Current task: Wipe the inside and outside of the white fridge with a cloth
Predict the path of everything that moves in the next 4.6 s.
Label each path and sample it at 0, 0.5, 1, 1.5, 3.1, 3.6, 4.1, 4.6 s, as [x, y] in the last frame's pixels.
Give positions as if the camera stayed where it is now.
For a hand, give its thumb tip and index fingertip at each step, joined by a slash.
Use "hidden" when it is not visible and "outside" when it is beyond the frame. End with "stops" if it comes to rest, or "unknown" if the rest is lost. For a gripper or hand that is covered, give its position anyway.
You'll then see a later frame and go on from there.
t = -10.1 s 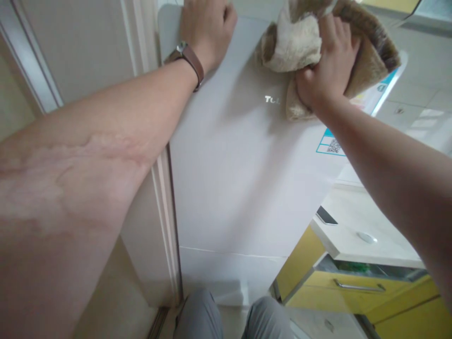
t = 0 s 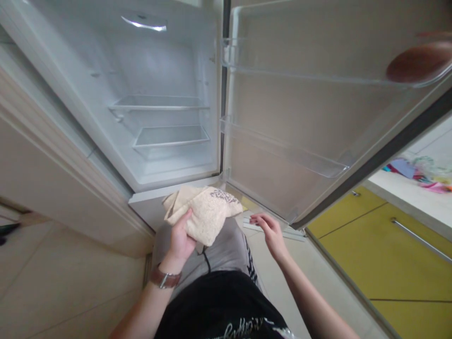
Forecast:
beige patterned cloth: [203, 209] [233, 176] [244, 190] [242, 176] [240, 193] [249, 188] [191, 155] [197, 175]
white upper fridge door: [307, 108] [307, 108] [301, 107] [293, 106] [297, 106] [296, 101] [296, 113] [295, 117]
left hand: [193, 208]/[193, 201] [234, 187]/[241, 180] [246, 197]/[247, 195] [240, 180]/[240, 177] [240, 190]/[238, 190] [246, 185]/[245, 187] [184, 155]/[184, 148] [201, 165]/[196, 169]
right hand: [257, 217]/[253, 220] [317, 207]/[342, 204] [267, 215]/[273, 218] [264, 218]/[269, 224] [264, 216]/[271, 225] stops

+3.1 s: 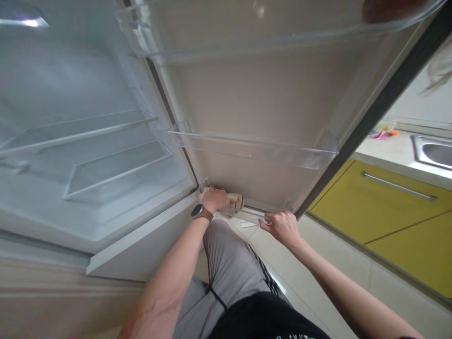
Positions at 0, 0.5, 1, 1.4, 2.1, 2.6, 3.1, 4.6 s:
beige patterned cloth: [227, 202] [235, 194] [150, 183] [168, 204] [173, 245] [182, 250] [203, 260] [208, 249]
white upper fridge door: [258, 89] [255, 84] [259, 99] [259, 103] [252, 116] stops
left hand: [225, 199]/[224, 199] [230, 193]/[230, 195] [140, 187]/[138, 177] [169, 190]/[166, 196] [186, 223]/[185, 228] [184, 238]/[191, 232] [181, 246]/[201, 239] [178, 252]/[193, 236]
right hand: [260, 218]/[270, 224] [262, 217]/[271, 222] [262, 215]/[272, 221] [262, 216]/[271, 220] [238, 245]/[238, 238] [210, 262]/[208, 245] [227, 244]/[225, 241] [231, 234]/[226, 234]

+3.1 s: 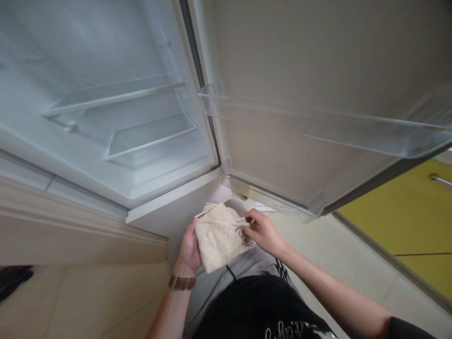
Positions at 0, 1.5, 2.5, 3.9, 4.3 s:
beige patterned cloth: [220, 235] [227, 227] [256, 211] [249, 213] [218, 241]
left hand: [201, 218]/[219, 215] [199, 223]/[213, 211] [205, 243]/[212, 235] [227, 226]/[223, 219] [222, 209]/[224, 204]
right hand: [246, 226]/[244, 223] [251, 217]/[246, 216] [289, 194]/[270, 189] [258, 184]/[256, 185] [223, 214]/[225, 209]

